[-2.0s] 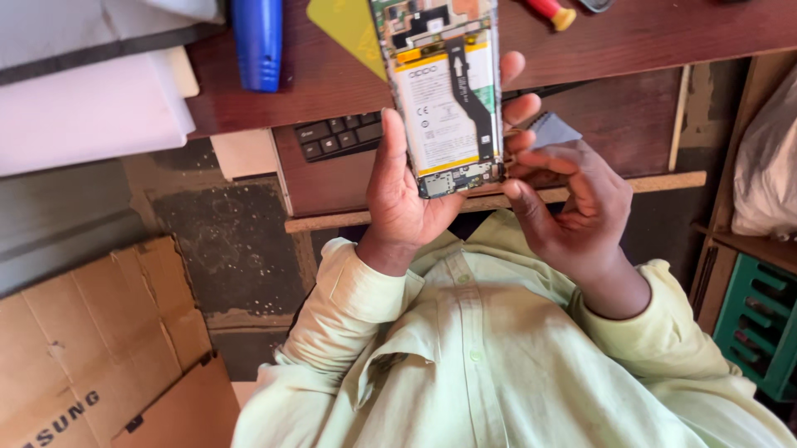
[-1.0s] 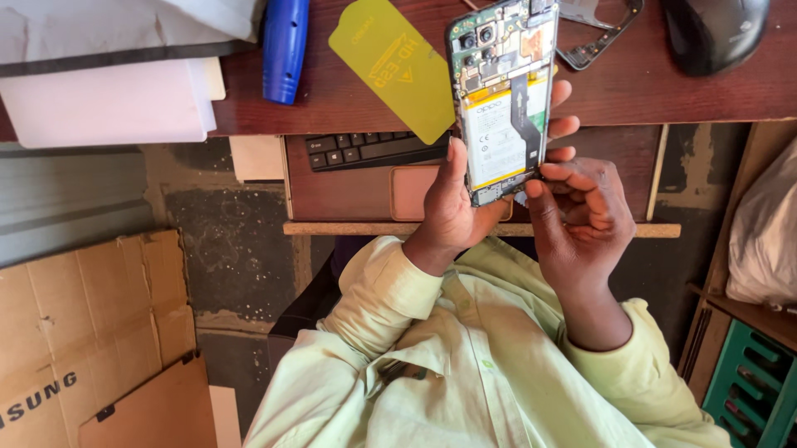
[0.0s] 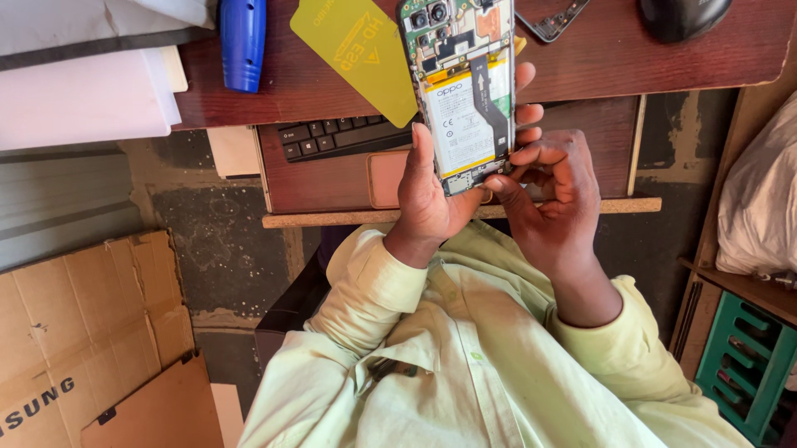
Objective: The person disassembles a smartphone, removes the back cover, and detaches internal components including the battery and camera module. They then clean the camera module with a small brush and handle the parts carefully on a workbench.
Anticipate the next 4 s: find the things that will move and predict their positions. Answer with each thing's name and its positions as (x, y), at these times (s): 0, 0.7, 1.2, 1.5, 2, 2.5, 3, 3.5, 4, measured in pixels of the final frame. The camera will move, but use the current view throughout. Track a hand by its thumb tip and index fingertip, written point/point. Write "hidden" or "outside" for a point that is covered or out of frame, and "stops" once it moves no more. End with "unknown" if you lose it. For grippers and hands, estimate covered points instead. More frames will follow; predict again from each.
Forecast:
opened Oppo smartphone: (463, 90) (453, 87) (458, 86) (473, 90) (501, 97) (493, 97) (494, 98) (494, 98) (451, 91)
left hand: (410, 129)/(489, 68) (403, 129)/(481, 65) (405, 129)/(488, 73) (413, 129)/(490, 73) (444, 137)/(507, 88) (436, 128)/(498, 83) (437, 123)/(510, 87) (435, 120)/(514, 89) (398, 110)/(468, 75)
right hand: (488, 178)/(518, 161) (485, 176)/(511, 156) (487, 175)/(510, 170) (487, 178)/(515, 153) (506, 183)/(517, 178) (494, 181)/(513, 163) (508, 186)/(519, 163) (505, 188)/(521, 166) (493, 183)/(523, 160)

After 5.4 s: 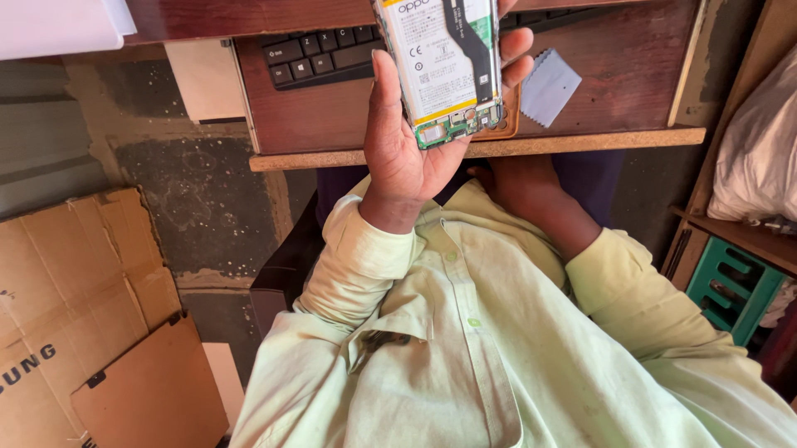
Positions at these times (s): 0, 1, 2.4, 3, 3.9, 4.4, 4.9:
opened Oppo smartphone: (436, 27) (428, 46) (422, 27) (440, 3) (446, 1) (453, 5) (476, 15)
small black phone speaker module: hidden hidden (568, 134) (570, 107) (564, 109) (557, 119) (543, 149)
left hand: (368, 59)/(457, 14) (360, 76)/(449, 21) (353, 58)/outside (367, 33)/outside (378, 25)/outside (385, 30)/outside (405, 58)/outside
right hand: (475, 174)/(482, 142) (472, 140)/(467, 108) (581, 101)/(559, 105) (622, 51)/(563, 72) (590, 70)/(564, 86) (568, 88)/(560, 88) (501, 117)/(522, 109)

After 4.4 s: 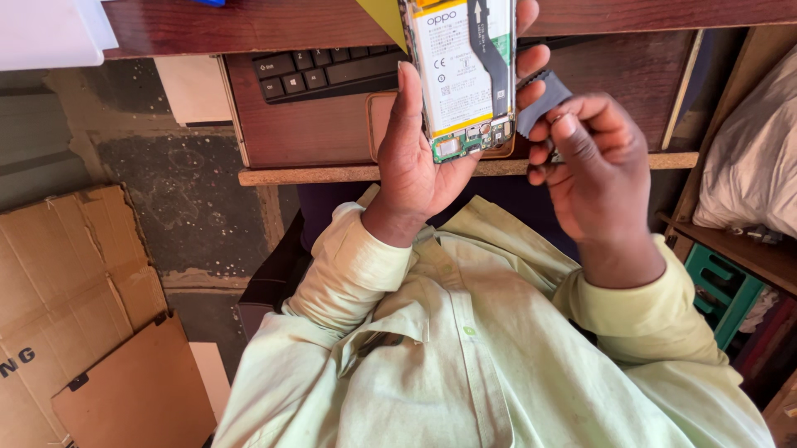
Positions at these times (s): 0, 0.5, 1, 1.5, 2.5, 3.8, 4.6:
opened Oppo smartphone: (458, 44) (483, 56) (479, 58) (480, 57) (465, 53) (464, 53) (488, 52)
small black phone speaker module: (554, 149) (541, 179) (544, 179) (547, 179) (596, 122) (595, 164) (536, 193)
left hand: (393, 67)/(480, 18) (414, 98)/(493, 31) (405, 100)/(497, 33) (407, 97)/(501, 28) (401, 76)/(492, 30) (399, 76)/(486, 26) (427, 97)/(494, 29)
right hand: (566, 121)/(558, 120) (501, 146)/(523, 142) (516, 155)/(511, 139) (499, 157)/(527, 142) (642, 104)/(607, 123) (540, 157)/(546, 143) (503, 143)/(513, 138)

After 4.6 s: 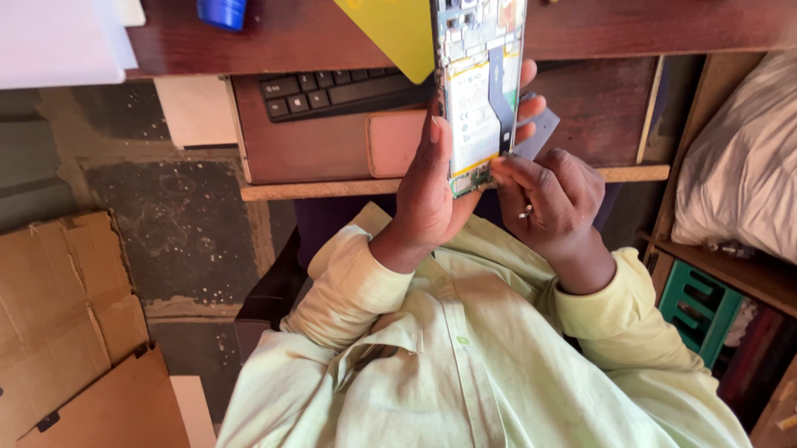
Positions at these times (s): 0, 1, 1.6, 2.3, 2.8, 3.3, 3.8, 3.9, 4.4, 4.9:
opened Oppo smartphone: (481, 85) outside stops
small black phone speaker module: (527, 210) (581, 144) (540, 139) (557, 147) (556, 149) (551, 156) (545, 142) (545, 141) (545, 146) (551, 148)
left hand: (428, 124)/(485, 65) (399, 64)/(335, 2) (526, 161)/(506, 144) (532, 176)/(518, 147) (533, 175)/(524, 145) (531, 182)/(524, 149) (526, 175)/(512, 144) (527, 174)/(513, 144) (526, 176)/(513, 142) (530, 184)/(515, 157)
right hand: (495, 165)/(504, 160) (614, 101)/(604, 109) (600, 100)/(572, 102) (605, 138)/(622, 126) (596, 160)/(614, 151) (599, 167)/(612, 158) (554, 153)/(587, 136) (554, 150)/(590, 137) (566, 153)/(589, 144) (572, 164)/(595, 149)

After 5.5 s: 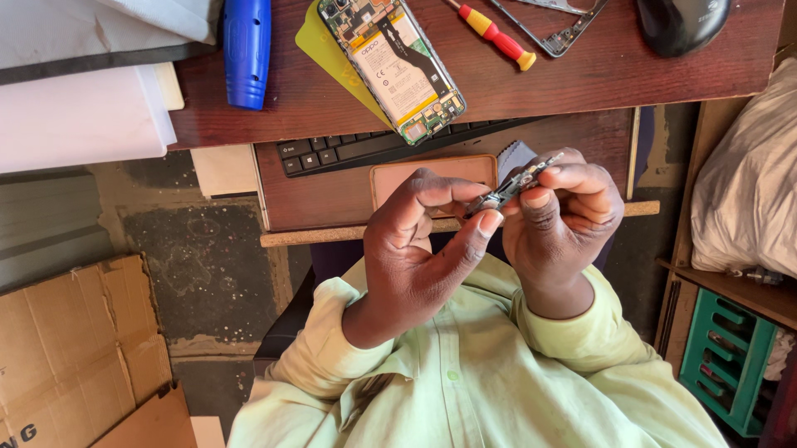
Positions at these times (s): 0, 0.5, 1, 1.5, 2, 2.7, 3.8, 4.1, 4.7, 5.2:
small black phone speaker module: (511, 185) (512, 186) (511, 190) (510, 202) (514, 204) (513, 194) (509, 184) (504, 190) (500, 197) (495, 195)
left hand: (492, 219)/(476, 199) (492, 221)/(477, 201) (494, 223)/(480, 196) (500, 228)/(483, 206) (502, 231)/(487, 212) (497, 238)/(480, 211) (494, 221)/(486, 193) (490, 221)/(490, 182) (486, 222)/(491, 185) (485, 220)/(485, 181)
right hand: (534, 195)/(547, 176) (538, 191)/(556, 172) (537, 200)/(557, 185) (532, 201)/(550, 188) (533, 203)/(549, 189) (530, 202)/(543, 193) (528, 191)/(549, 178) (522, 194)/(541, 186) (515, 201)/(537, 189) (504, 198)/(518, 190)

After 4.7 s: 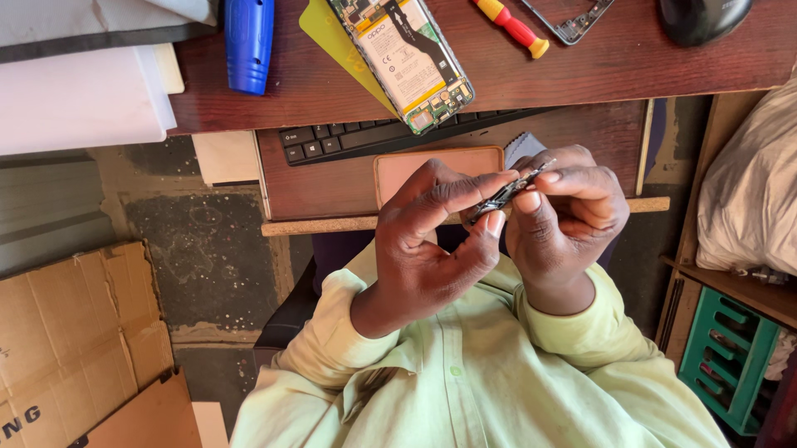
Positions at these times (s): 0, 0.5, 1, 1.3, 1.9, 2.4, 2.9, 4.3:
small black phone speaker module: (509, 190) (503, 188) (488, 185) (477, 191) (480, 182) (478, 174) (477, 184) (469, 187)
left hand: (494, 215)/(501, 177) (493, 213)/(495, 173) (479, 213)/(476, 168) (472, 212)/(467, 171) (475, 201)/(477, 154) (473, 194)/(468, 155) (476, 201)/(470, 163) (466, 192)/(473, 177)
right hand: (524, 194)/(548, 182) (512, 191)/(527, 183) (502, 183)/(515, 178) (496, 190)/(507, 180) (502, 176)/(513, 174) (490, 177)/(505, 166) (497, 177)/(509, 175) (492, 181)/(496, 180)

